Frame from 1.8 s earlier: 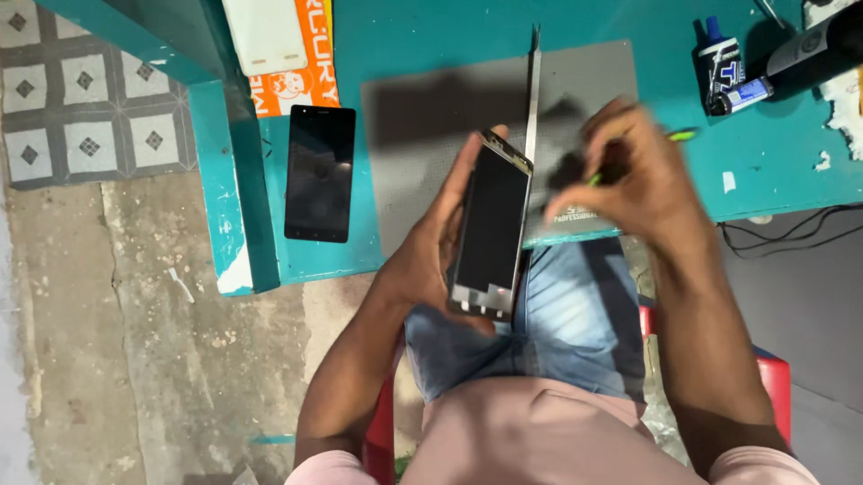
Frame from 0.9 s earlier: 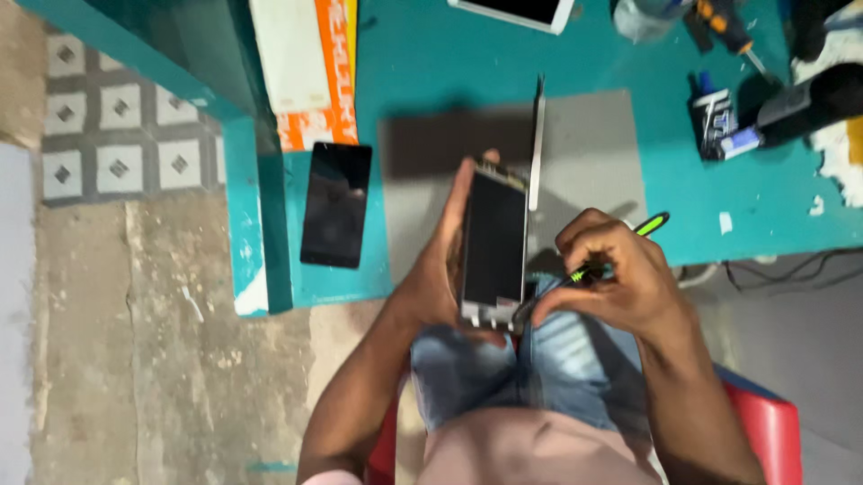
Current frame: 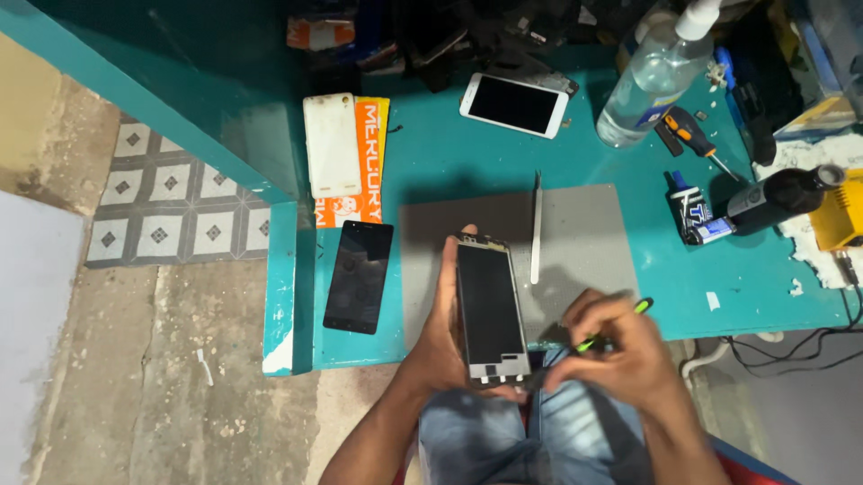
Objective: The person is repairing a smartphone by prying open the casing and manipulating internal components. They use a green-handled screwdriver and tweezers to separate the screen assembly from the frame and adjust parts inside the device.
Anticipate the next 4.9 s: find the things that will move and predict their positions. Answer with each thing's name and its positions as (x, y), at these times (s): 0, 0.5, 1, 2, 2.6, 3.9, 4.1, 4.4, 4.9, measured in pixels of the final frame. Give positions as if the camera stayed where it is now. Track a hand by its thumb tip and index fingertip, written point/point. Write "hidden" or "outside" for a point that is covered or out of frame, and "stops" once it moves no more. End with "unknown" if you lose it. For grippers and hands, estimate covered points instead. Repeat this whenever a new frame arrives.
smartphone with exposed display: (491, 310) (490, 314) (468, 307) (469, 319) (481, 326) (460, 305) (456, 298) (472, 291) (471, 293)
green and black toothbrush: (588, 345) (620, 310) (650, 220) stops
metal tweezers: (537, 228) (537, 228) (537, 228) (537, 228) (537, 228) (537, 228) (537, 228) (537, 228) (559, 214)
left hand: (515, 405)/(451, 239) (516, 406)/(440, 242) (527, 373)/(402, 266) (535, 374)/(441, 318) (505, 353)/(485, 317) (479, 384)/(404, 252) (478, 368)/(392, 248) (497, 353)/(442, 264) (499, 343)/(451, 272)
right hand: (548, 361)/(588, 320) (562, 309)/(601, 289) (582, 268)/(601, 233) (507, 417)/(570, 317) (511, 409)/(575, 322) (499, 390)/(553, 296) (509, 359)/(536, 275) (553, 249)/(531, 215) (579, 213)/(576, 201)

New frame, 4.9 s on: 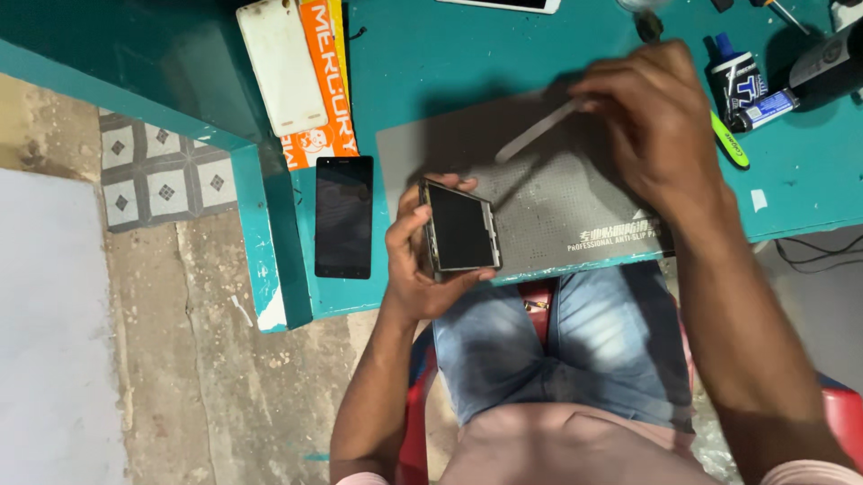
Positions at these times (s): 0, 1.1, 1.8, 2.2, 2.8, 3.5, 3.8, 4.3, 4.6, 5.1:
smartphone with exposed display: (460, 229) (482, 233) (482, 235) (490, 232) (489, 237) (492, 238) (500, 235) stops
metal tweezers: (550, 121) (544, 150) (539, 163) (533, 139) (551, 163) (566, 202) (556, 170) (543, 152) (551, 166) (553, 174)
left hand: (502, 280)/(429, 210) (516, 274)/(460, 216) (515, 276)/(461, 216) (522, 275)/(476, 211) (522, 280)/(475, 223) (524, 281)/(477, 224) (528, 284)/(491, 221) (535, 287)/(512, 216) (533, 286)/(509, 215) (531, 287)/(503, 216)
right hand: (597, 106)/(592, 89) (510, 192)/(540, 169) (504, 197)/(532, 180) (504, 188)/(516, 167) (515, 213)/(522, 197) (524, 242)/(529, 229) (520, 212)/(526, 201) (509, 193)/(517, 182) (511, 196)/(521, 188) (521, 200)/(522, 191)

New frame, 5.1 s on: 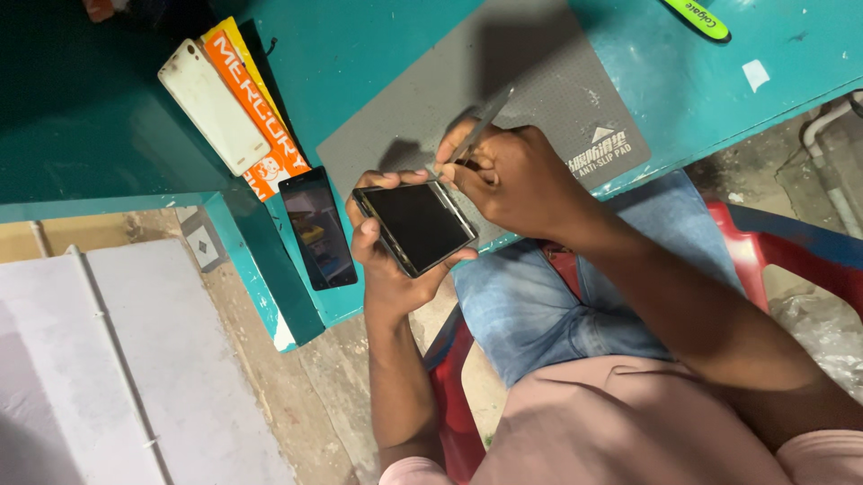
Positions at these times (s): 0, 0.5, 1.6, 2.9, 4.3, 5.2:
metal tweezers: (476, 129) (473, 133) (440, 103) (513, 148) (528, 208) (549, 262)
right hand: (450, 170)/(448, 160) (449, 171)/(451, 155) (436, 160)/(436, 147) (480, 189)/(481, 184) (505, 236)/(507, 230) (512, 258)/(506, 230)

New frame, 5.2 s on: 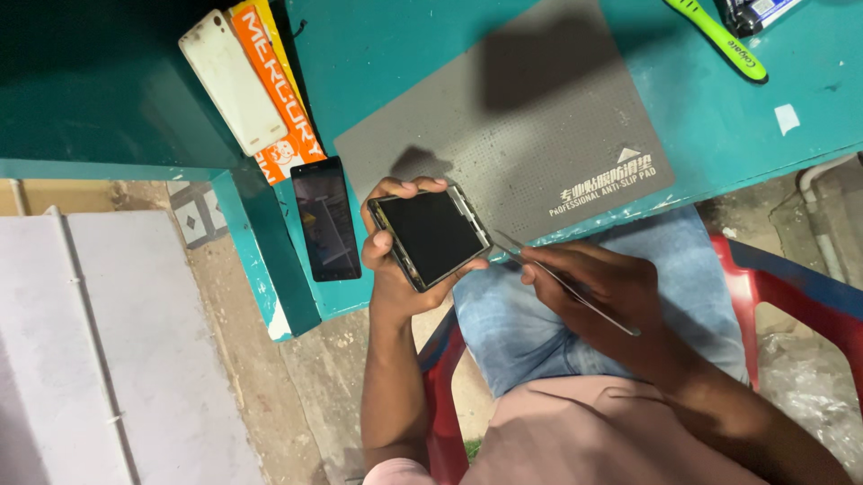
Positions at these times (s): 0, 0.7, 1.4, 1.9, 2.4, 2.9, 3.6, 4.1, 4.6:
smartphone with exposed display: (430, 236) (438, 250) (451, 258) (436, 241) (432, 232) (431, 231) (424, 236) (398, 240) (383, 247)
green and black toothbrush: (707, 27) (707, 27) (707, 27) (707, 27) (707, 27) (707, 27) (707, 27) (707, 27) (609, 87)
metal tweezers: (569, 286) (569, 284) (558, 285) (550, 295) (554, 288) (548, 282) (532, 213) (521, 110) (521, 110)
left hand: (492, 271)/(391, 234) (439, 281)/(425, 208) (441, 302)/(435, 219) (495, 260)/(411, 254) (497, 261)/(392, 234) (494, 262)/(384, 233) (485, 264)/(375, 234) (459, 286)/(320, 233) (446, 303)/(302, 235)
right hand: (530, 277)/(528, 248) (530, 275)/(523, 251) (520, 272)/(520, 252) (512, 283)/(527, 265) (516, 273)/(527, 254) (512, 268)/(518, 248) (494, 208)/(489, 186) (589, 90)/(566, 60) (671, 89)/(623, 39)

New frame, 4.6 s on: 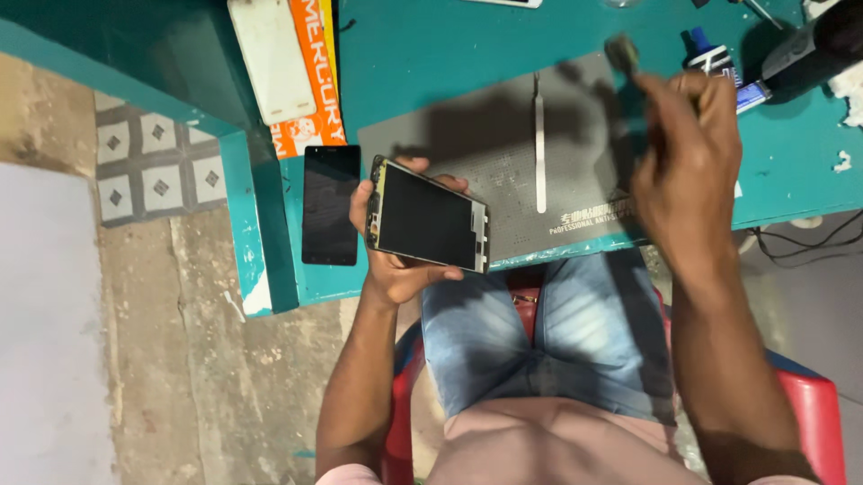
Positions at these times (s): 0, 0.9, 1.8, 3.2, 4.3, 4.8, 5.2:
smartphone with exposed display: (427, 216) (410, 234) (422, 228) (415, 227) (401, 227) (403, 211) (418, 228)
green and black toothbrush: (661, 108) (549, 234) (537, 247) (551, 224) (519, 285) (584, 234) (640, 108)
left hand: (464, 283)/(363, 184) (425, 309)/(355, 166) (441, 296)/(376, 159) (434, 305)/(369, 173) (432, 311)/(336, 193) (458, 279)/(332, 203) (363, 267)/(370, 175)
right hand: (662, 141)/(641, 96) (565, 256)/(528, 236) (548, 272)/(523, 268) (570, 224)/(545, 220) (522, 271)/(521, 273) (615, 216)/(594, 201) (752, 97)/outside

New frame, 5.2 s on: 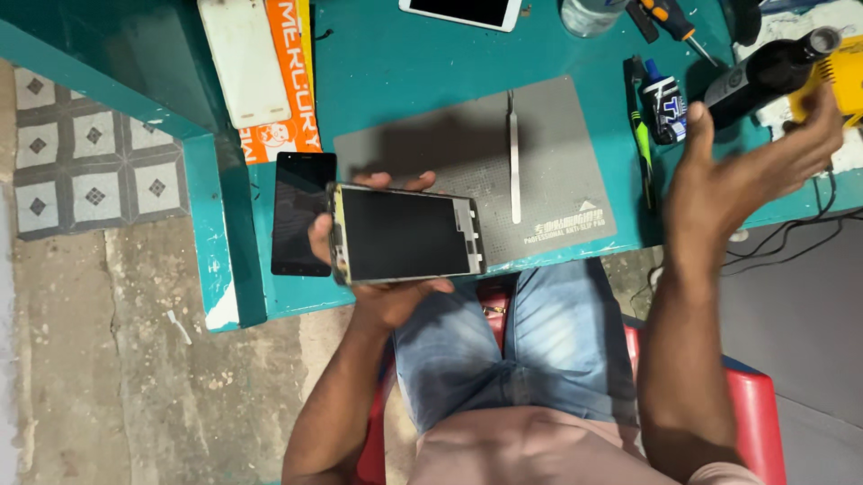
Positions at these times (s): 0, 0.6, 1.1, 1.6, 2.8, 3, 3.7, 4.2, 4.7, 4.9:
smartphone with exposed display: (407, 233) (427, 292) (443, 291) (443, 295) (437, 287) (435, 285) (429, 279) (422, 277) (425, 276) (428, 272)
black bottle with needle tip: (766, 75) (668, 160) (580, 191) (584, 182) (583, 186) (583, 189) (580, 207) (576, 219) (583, 224) (582, 227)
left hand: (353, 272)/(356, 180) (362, 312)/(403, 235) (373, 295)/(423, 234) (411, 333)/(430, 236) (402, 321)/(427, 230) (434, 336)/(424, 230) (447, 335)/(413, 225) (478, 323)/(374, 243) (485, 318)/(384, 234) (434, 320)/(407, 218)
right hand: (690, 125)/(800, 93) (630, 177)/(700, 129) (581, 212)/(580, 162) (589, 209)/(569, 174) (588, 218)/(564, 189) (589, 218)/(562, 191) (588, 231)/(565, 209) (585, 245)/(563, 224) (586, 251)/(569, 233) (579, 252)/(573, 228)

